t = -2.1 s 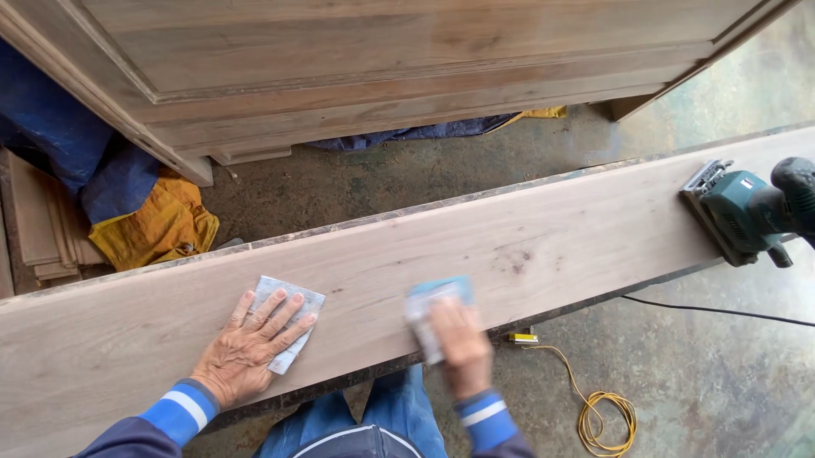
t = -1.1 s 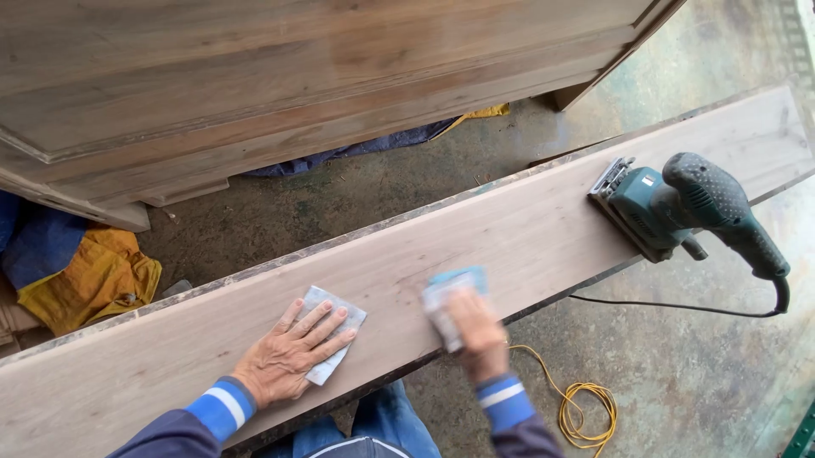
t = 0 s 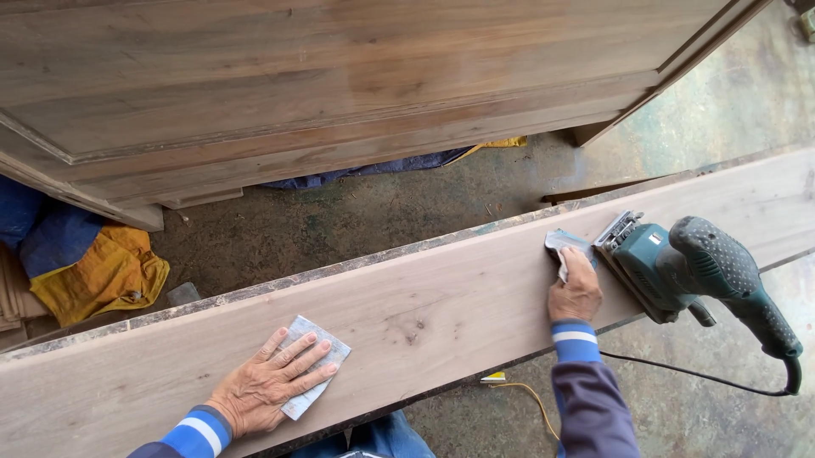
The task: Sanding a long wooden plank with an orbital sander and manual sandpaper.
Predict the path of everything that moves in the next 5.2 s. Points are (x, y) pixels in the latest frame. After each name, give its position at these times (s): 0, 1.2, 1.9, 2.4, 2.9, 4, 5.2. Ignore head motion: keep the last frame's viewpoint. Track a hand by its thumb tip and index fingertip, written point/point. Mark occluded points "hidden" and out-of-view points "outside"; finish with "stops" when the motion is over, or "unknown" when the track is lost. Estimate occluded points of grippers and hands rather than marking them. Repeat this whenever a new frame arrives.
blue and white sandpaper: (568, 252) (364, 311) (427, 270) (406, 293) (407, 266) (394, 278) (487, 242)
right hand: (564, 261)/(562, 248) (393, 321)/(379, 293) (440, 292)/(421, 264) (414, 307)/(395, 288) (417, 284)/(392, 258) (408, 293)/(382, 274) (497, 261)/(479, 237)

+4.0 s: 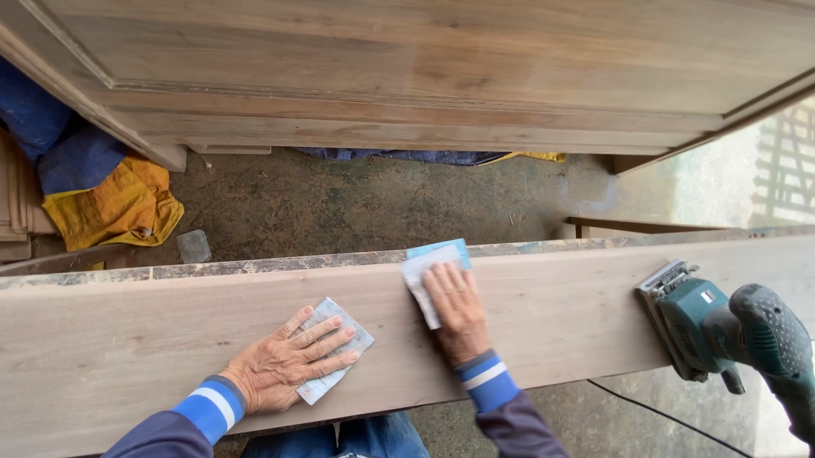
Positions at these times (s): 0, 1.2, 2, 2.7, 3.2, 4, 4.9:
pale gray folded sandpaper: (329, 349) (333, 343) (250, 336) (222, 348) (300, 342) (509, 282) (539, 284)
blue and white sandpaper: (437, 279) (540, 265) (318, 265) (318, 269) (377, 275) (615, 333) (624, 337)
left hand: (323, 379)/(353, 352) (321, 373)/(360, 350) (248, 372)/(280, 341) (213, 379)/(250, 348) (294, 373)/(328, 343) (495, 298)/(529, 263) (545, 293)/(549, 264)
right hand: (446, 297)/(427, 272) (545, 286)/(534, 258) (330, 292)/(300, 258) (326, 286)/(299, 260) (383, 297)/(362, 267) (594, 356)/(615, 322) (597, 358)/(624, 327)

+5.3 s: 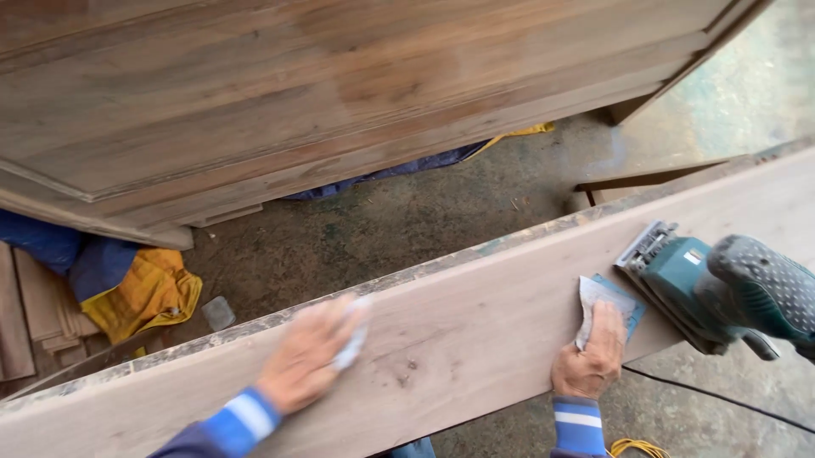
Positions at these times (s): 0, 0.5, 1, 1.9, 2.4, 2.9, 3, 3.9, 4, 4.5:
pale gray folded sandpaper: (349, 331) (449, 295) (374, 320) (492, 286) (563, 251) (579, 243) (514, 270) (349, 336) (383, 321) (413, 308)
left hand: (355, 349)/(362, 304) (449, 318)/(452, 267) (384, 336)/(370, 291) (488, 315)/(503, 266) (550, 275)/(577, 235) (573, 266)/(593, 223) (509, 313)/(538, 262) (364, 351)/(373, 307) (387, 341)/(396, 297) (402, 333)/(418, 286)
right hand: (588, 335)/(600, 301) (585, 326)/(589, 305) (593, 327)/(593, 309) (578, 341)/(590, 306) (571, 349)/(592, 305) (571, 345)/(590, 302) (570, 346)/(590, 303) (573, 350)/(588, 307) (574, 348)/(590, 306) (579, 327)/(589, 299)

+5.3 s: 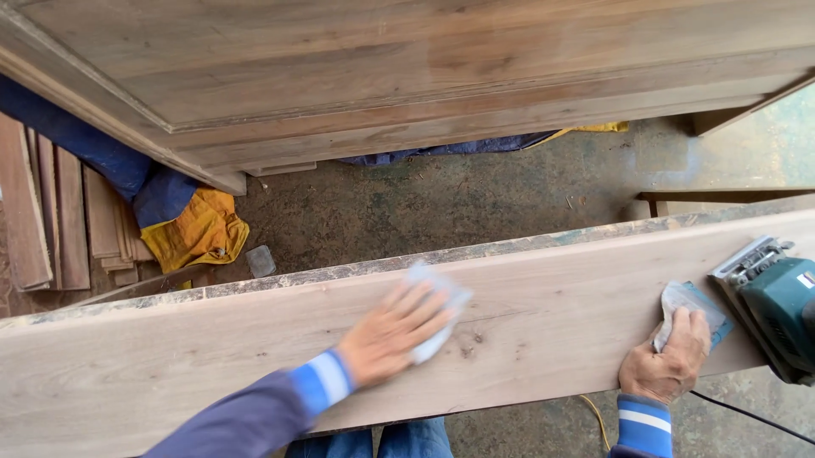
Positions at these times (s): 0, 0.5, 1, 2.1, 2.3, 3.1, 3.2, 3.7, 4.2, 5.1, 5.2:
pale gray folded sandpaper: (430, 309) (609, 287) (551, 316) (437, 322) (601, 344) (636, 369) (564, 374) (594, 363) (642, 339) (379, 348) (350, 345)
blue and white sandpaper: (691, 316) (696, 327) (703, 329) (572, 373) (723, 361) (741, 351) (739, 353) (733, 351) (733, 349) (494, 354) (498, 358)
left hand: (416, 348)/(451, 308) (604, 330)/(634, 288) (538, 352)/(577, 317) (433, 355)/(462, 324) (564, 375)/(626, 353) (610, 398)/(661, 377) (536, 404)/(585, 383) (569, 396)/(619, 370) (620, 383)/(671, 348) (371, 381)/(410, 354) (341, 378)/(374, 354)
right hand: (667, 329)/(679, 313) (669, 350)/(689, 321) (675, 351)/(704, 319) (564, 381)/(576, 362) (691, 362)/(714, 348) (722, 356)/(731, 340) (719, 355)/(730, 341) (708, 368)/(728, 340) (704, 371)/(729, 341) (498, 358)/(522, 339) (501, 374)/(496, 347)

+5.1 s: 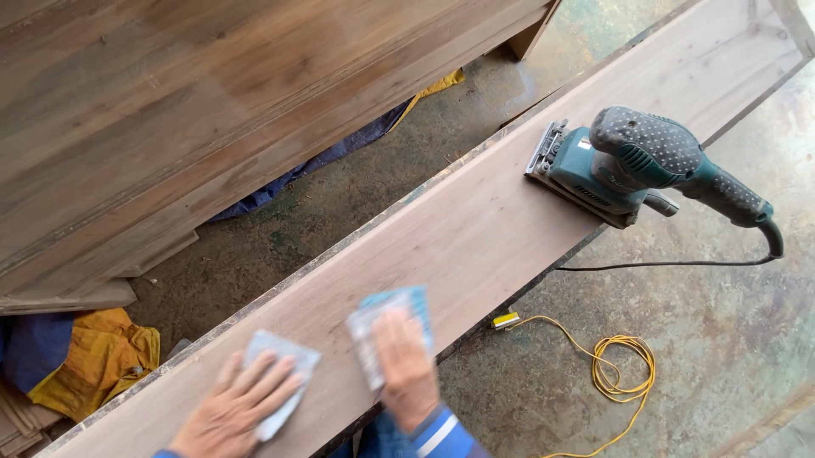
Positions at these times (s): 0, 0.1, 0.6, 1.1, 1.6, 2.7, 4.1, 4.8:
pale gray folded sandpaper: (276, 380) (249, 393) (250, 394) (258, 384) (419, 273) (502, 249) (433, 331) (438, 274)
blue and white sandpaper: (390, 331) (398, 333) (417, 325) (347, 324) (518, 240) (564, 237) stops
left hand: (286, 415)/(306, 371) (257, 427)/(274, 389) (257, 429)/(275, 388) (263, 418)/(283, 380) (420, 315)/(438, 271) (502, 285)/(521, 245) (436, 365)/(459, 324) (445, 305)/(459, 265)
right hand: (398, 333)/(406, 306) (409, 346)/(390, 324) (428, 336)/(406, 319) (361, 339)/(332, 318) (513, 261)/(507, 232) (558, 264)/(557, 227) stops

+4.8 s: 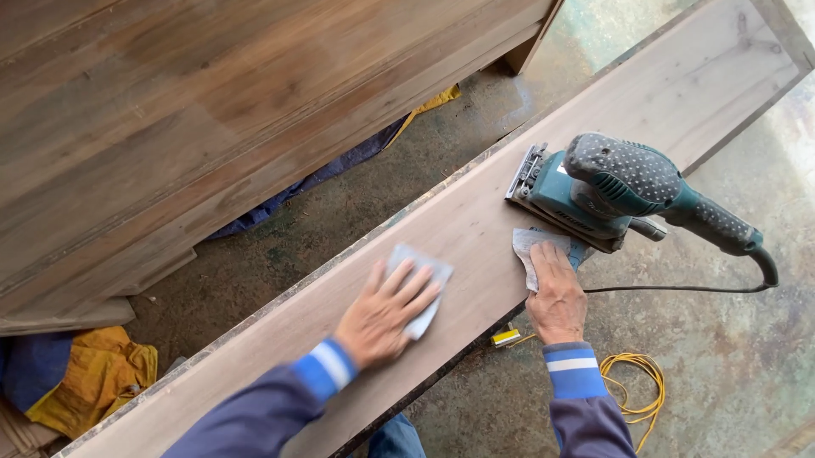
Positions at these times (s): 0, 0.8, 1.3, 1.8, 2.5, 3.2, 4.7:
pale gray folded sandpaper: (415, 289) (276, 332) (382, 265) (474, 190) (457, 209) (382, 265) (172, 397)
blue and white sandpaper: (545, 254) (520, 272) (512, 276) (512, 276) (515, 273) (503, 277) (462, 285)
left hand: (422, 321)/(437, 279) (295, 353)/(293, 318) (387, 280)/(387, 237) (479, 208)/(477, 165) (459, 229)/(457, 183) (388, 290)/(390, 245) (194, 415)/(180, 373)
right hand: (541, 275)/(537, 246) (503, 290)/(506, 261) (499, 300)/(500, 266) (499, 299)/(500, 262) (500, 299)/(503, 262) (488, 302)/(490, 268) (453, 307)/(453, 279)

